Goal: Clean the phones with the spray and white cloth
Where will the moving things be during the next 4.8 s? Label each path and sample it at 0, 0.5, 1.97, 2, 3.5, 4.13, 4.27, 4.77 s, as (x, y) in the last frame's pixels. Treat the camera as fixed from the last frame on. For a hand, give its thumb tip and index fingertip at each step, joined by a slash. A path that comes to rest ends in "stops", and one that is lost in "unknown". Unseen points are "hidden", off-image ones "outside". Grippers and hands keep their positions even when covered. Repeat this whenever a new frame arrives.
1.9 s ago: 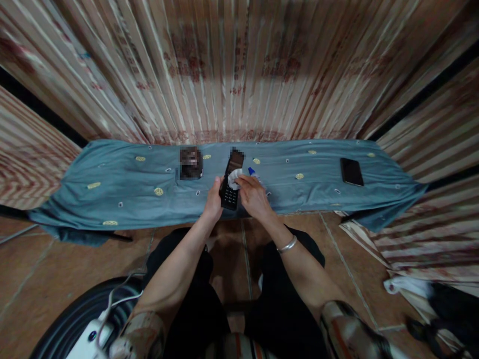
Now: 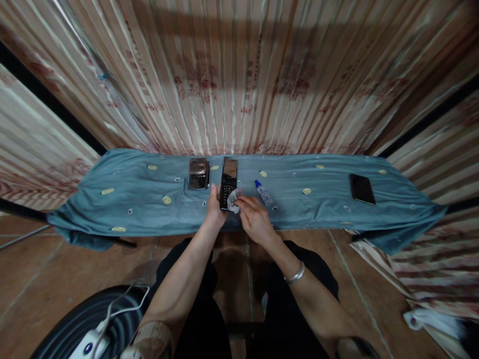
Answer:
black flip phone: (228, 184) (232, 186) (234, 186) (234, 186) (253, 185) stops
small white cloth: (234, 200) (231, 204) (241, 197) (242, 197) (255, 187) (258, 184) (258, 185) (259, 191)
left hand: (214, 182)/(230, 184) (217, 182)/(233, 188) (226, 179)/(241, 187) (226, 179)/(241, 186) (247, 189)/(252, 186) (251, 183)/(254, 183) stops
right hand: (242, 209)/(230, 201) (236, 211)/(226, 206) (245, 203)/(238, 197) (246, 203)/(239, 197) (251, 191)/(249, 188) (262, 191)/(257, 185) (261, 192)/(257, 187) (261, 197)/(256, 193)

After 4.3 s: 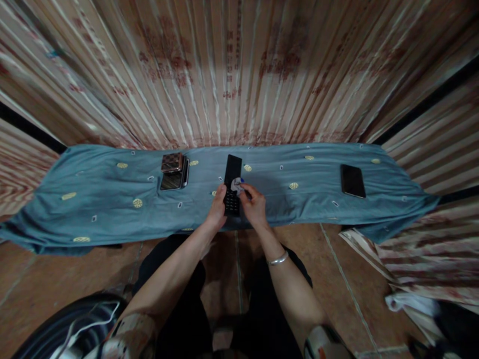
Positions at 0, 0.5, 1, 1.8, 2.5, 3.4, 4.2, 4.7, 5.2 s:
black flip phone: (232, 184) (231, 184) hidden hidden (226, 192) (225, 207) (218, 213) (214, 206) (206, 194)
small white cloth: (237, 184) (238, 190) (229, 201) (226, 208) (231, 196) (241, 185) (224, 189) (211, 197) (197, 211)
right hand: (241, 192)/(236, 186) (240, 198)/(235, 193) (235, 206)/(228, 201) (232, 207)/(227, 205) (233, 198)/(231, 194) (245, 187)/(240, 178) (226, 195)/(218, 187) (213, 210)/(203, 202) (202, 225)/(189, 217)

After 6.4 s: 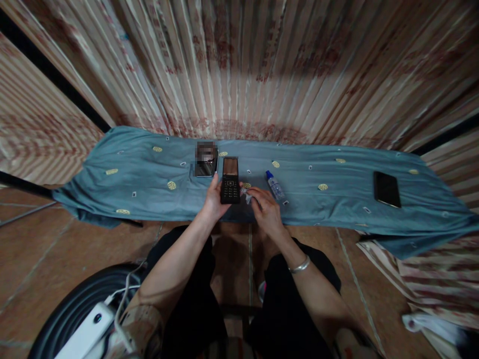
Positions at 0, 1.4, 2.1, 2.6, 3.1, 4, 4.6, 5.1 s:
black flip phone: (230, 182) (252, 193) (237, 201) (235, 195) (238, 198) (238, 198) (236, 194) (229, 192)
small white cloth: (249, 196) (273, 187) (252, 203) (247, 200) (255, 197) (236, 195) (241, 185) (236, 187)
left hand: (217, 174)/(234, 176) (241, 191)/(248, 189) (228, 183)/(241, 184) (222, 177)/(236, 183) (227, 178)/(241, 184) (232, 178)/(242, 184) (231, 178)/(240, 179) (222, 174)/(231, 176)
right hand: (253, 198)/(244, 192) (276, 180)/(276, 180) (252, 199)/(248, 195) (248, 203)/(242, 197) (256, 194)/(254, 191) (242, 204)/(232, 189) (246, 193)/(240, 177) (240, 194)/(234, 181)

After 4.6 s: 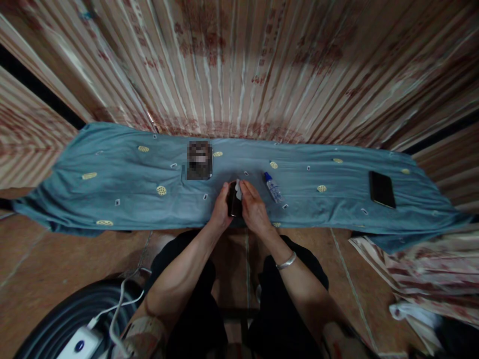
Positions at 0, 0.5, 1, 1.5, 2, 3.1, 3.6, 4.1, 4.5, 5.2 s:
black flip phone: (234, 199) (226, 197) (229, 199) (230, 202) (220, 193) (238, 204) (247, 207) (249, 200) (245, 201) (238, 193)
small white cloth: (239, 189) (234, 192) (232, 196) (231, 196) (214, 204) (244, 193) (259, 196) (258, 203) (257, 202) (244, 211)
left hand: (228, 182)/(238, 183) (218, 178)/(228, 180) (218, 178)/(232, 181) (224, 181)/(235, 185) (210, 181)/(222, 184) (240, 188)/(243, 194) (252, 191)/(250, 197) (250, 186)/(247, 194) (243, 185)/(242, 189) (235, 181)/(233, 178)
right hand: (244, 197)/(238, 181) (238, 199)/(231, 184) (238, 207)/(226, 190) (237, 209)/(226, 192) (225, 217)/(210, 199) (248, 200)/(245, 183) (259, 196)/(253, 187) (256, 200)/(251, 192) (252, 197)/(247, 196) (244, 206)/(241, 200)

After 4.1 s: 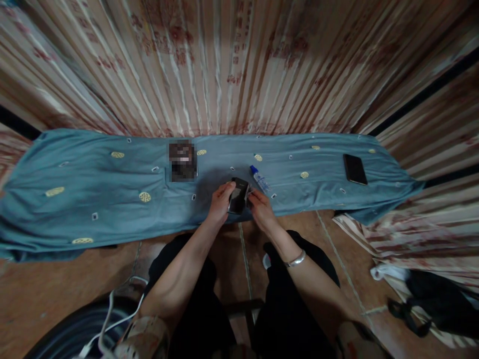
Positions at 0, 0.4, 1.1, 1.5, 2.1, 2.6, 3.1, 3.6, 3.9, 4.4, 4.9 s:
black flip phone: (238, 195) (234, 196) (227, 190) (226, 190) (231, 190) (231, 195) (233, 196) (233, 200) (236, 197) (232, 196) (232, 191)
small white cloth: (248, 196) (246, 196) (235, 206) (236, 200) (235, 195) (233, 190) (241, 188) (234, 188) (241, 189) (235, 188) (234, 193)
left hand: (237, 181)/(235, 190) (231, 181)/(230, 185) (222, 178)/(220, 175) (231, 183)/(227, 181) (234, 185)/(233, 187) (234, 186)/(234, 191) (233, 186)/(236, 188) (237, 189)/(237, 187) (238, 189)/(237, 187) (236, 189)/(232, 184) (233, 185)/(228, 182)
right hand: (245, 194)/(239, 188) (241, 192)/(236, 192) (234, 202)/(230, 196) (237, 204)/(234, 189) (240, 200)/(231, 186) (237, 203)/(230, 183) (243, 197)/(238, 178) (240, 200)/(233, 180) (245, 197)/(240, 178) (240, 202)/(233, 181) (240, 205)/(232, 185)

